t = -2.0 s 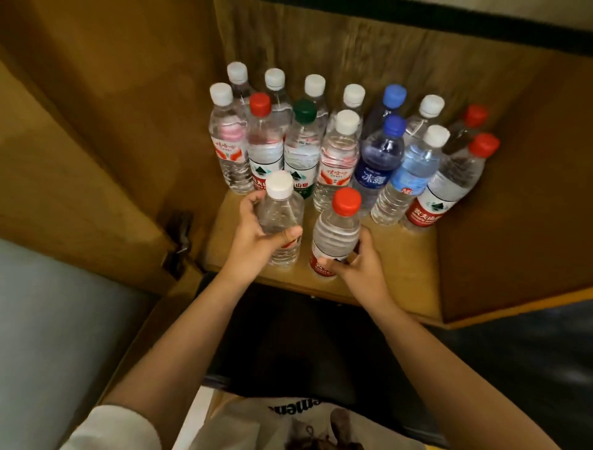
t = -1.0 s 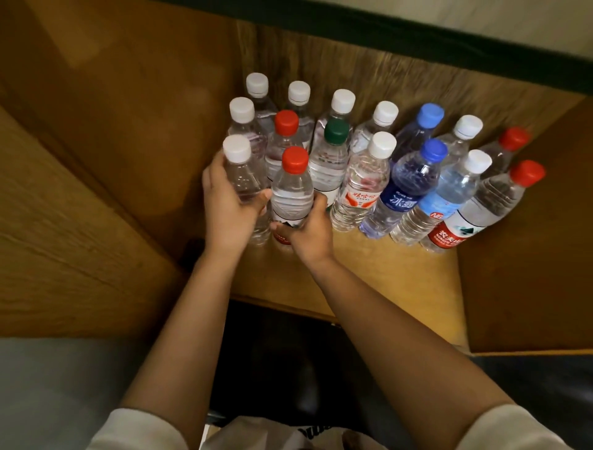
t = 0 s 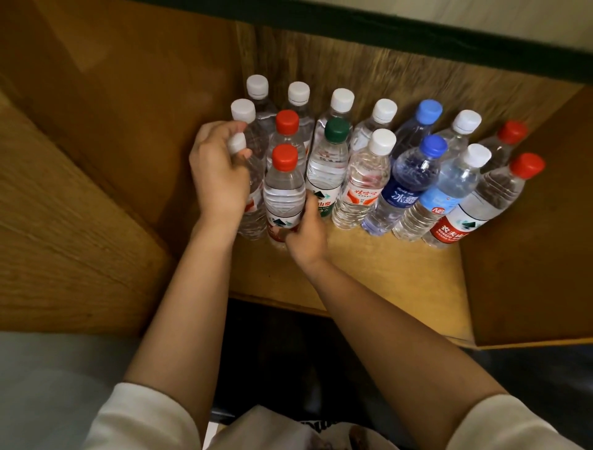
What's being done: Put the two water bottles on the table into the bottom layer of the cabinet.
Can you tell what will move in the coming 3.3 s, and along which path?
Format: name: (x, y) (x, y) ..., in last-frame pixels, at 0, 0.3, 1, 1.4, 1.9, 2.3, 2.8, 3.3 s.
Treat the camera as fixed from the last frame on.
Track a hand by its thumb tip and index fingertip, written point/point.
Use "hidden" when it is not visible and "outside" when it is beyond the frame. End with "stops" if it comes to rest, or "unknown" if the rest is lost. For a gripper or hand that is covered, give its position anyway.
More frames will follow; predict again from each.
left hand: (239, 150)/(239, 119) (234, 147)/(234, 116) (327, 246)/(338, 218) (487, 359)/(512, 371) outside outside outside outside
right hand: (272, 229)/(299, 190) (269, 229)/(291, 190) (337, 276)/(344, 249) (509, 388)/(504, 374) outside outside outside outside

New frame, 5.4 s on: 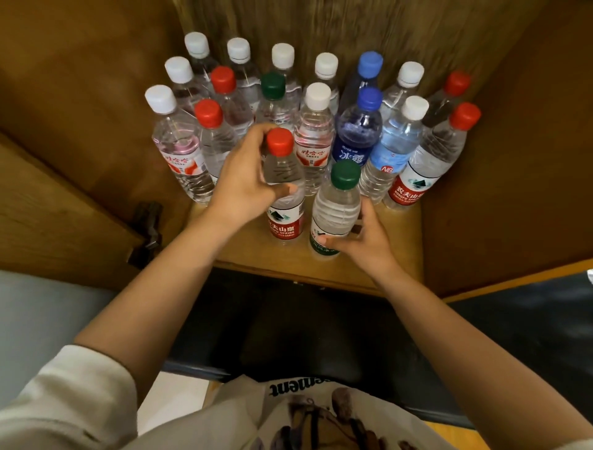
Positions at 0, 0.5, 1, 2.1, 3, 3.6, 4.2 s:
red-capped water bottle: (284, 186) (273, 163) (272, 161) (267, 160) stops
green-capped water bottle: (335, 210) (310, 178) (309, 168) (320, 173) stops
left hand: (300, 189)/(281, 133) (285, 161)/(265, 109) (283, 165)/(267, 102) (340, 248)/(353, 221) outside outside outside
right hand: (315, 240)/(339, 197) (295, 208)/(317, 173) (292, 197)/(321, 164) (349, 262)/(354, 235) outside outside outside

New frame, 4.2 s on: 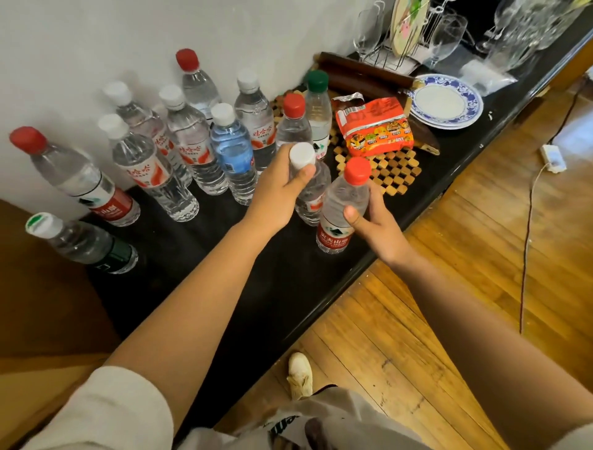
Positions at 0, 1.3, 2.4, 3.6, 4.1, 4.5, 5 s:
white-capped water bottle with red and white label: (309, 186) outside outside outside outside stops
red-capped water bottle: (343, 208) outside outside outside outside stops
left hand: (312, 163)/(308, 146) outside outside outside outside (122, 386)/(124, 374) (168, 217)/(123, 195)
right hand: (338, 207)/(348, 176) outside outside outside outside (138, 378)/(130, 360) (293, 191)/(305, 174)

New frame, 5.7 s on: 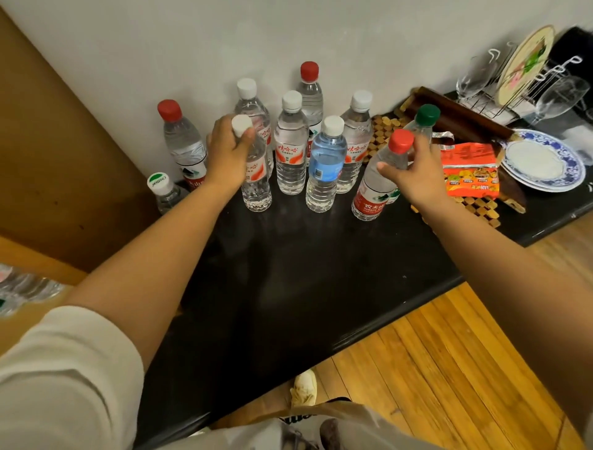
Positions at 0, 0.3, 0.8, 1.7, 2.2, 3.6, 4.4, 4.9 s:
white-capped water bottle with red and white label: (252, 165) (253, 177) (242, 270) outside outside hidden hidden hidden
red-capped water bottle: (381, 176) (381, 192) (330, 257) (123, 345) (107, 308) (61, 247) (58, 228) (58, 228)
left hand: (250, 127)/(240, 120) (252, 150)/(245, 142) (239, 240)/(250, 230) outside outside unknown
right hand: (376, 164)/(398, 139) (369, 192)/(388, 169) (309, 251)/(317, 229) (26, 383)/(53, 333) (7, 365)/(23, 301) outside unknown

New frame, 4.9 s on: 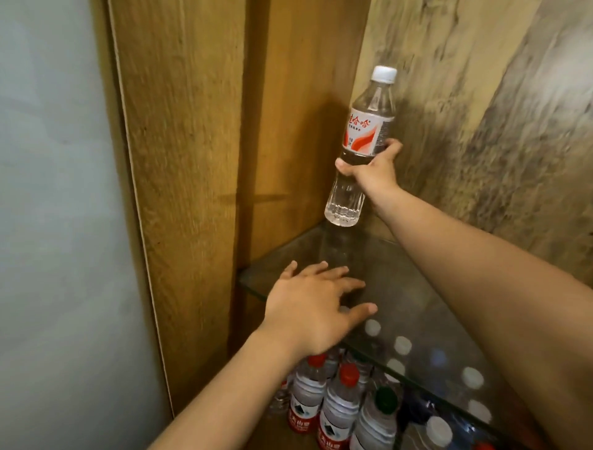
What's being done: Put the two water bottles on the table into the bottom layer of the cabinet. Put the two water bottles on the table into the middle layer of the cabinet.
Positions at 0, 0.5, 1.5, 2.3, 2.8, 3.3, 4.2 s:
white-capped water bottle with red and white label: (362, 148) (347, 165) (349, 166) (375, 168) stops
left hand: (374, 301)/(365, 274) (374, 299)/(367, 270) (372, 298)/(368, 272) outside outside outside outside
right hand: (338, 162)/(378, 141) (327, 175)/(366, 157) (335, 216)/(372, 190) outside outside unknown

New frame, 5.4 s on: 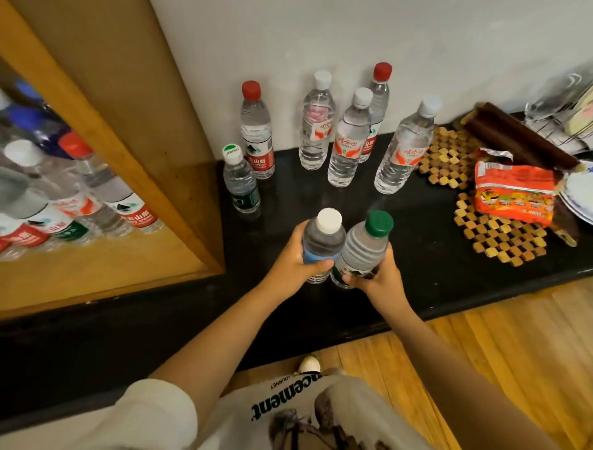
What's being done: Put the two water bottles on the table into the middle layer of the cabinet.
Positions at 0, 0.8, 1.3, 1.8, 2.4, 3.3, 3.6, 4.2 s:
white-capped water bottle with light blue label: (322, 246) outside hidden hidden hidden hidden outside hidden
green-capped water bottle: (360, 251) (53, 277) hidden hidden outside outside outside outside
left hand: (328, 264)/(318, 223) outside unknown
right hand: (343, 278)/(364, 234) (19, 364)/(36, 244) unknown

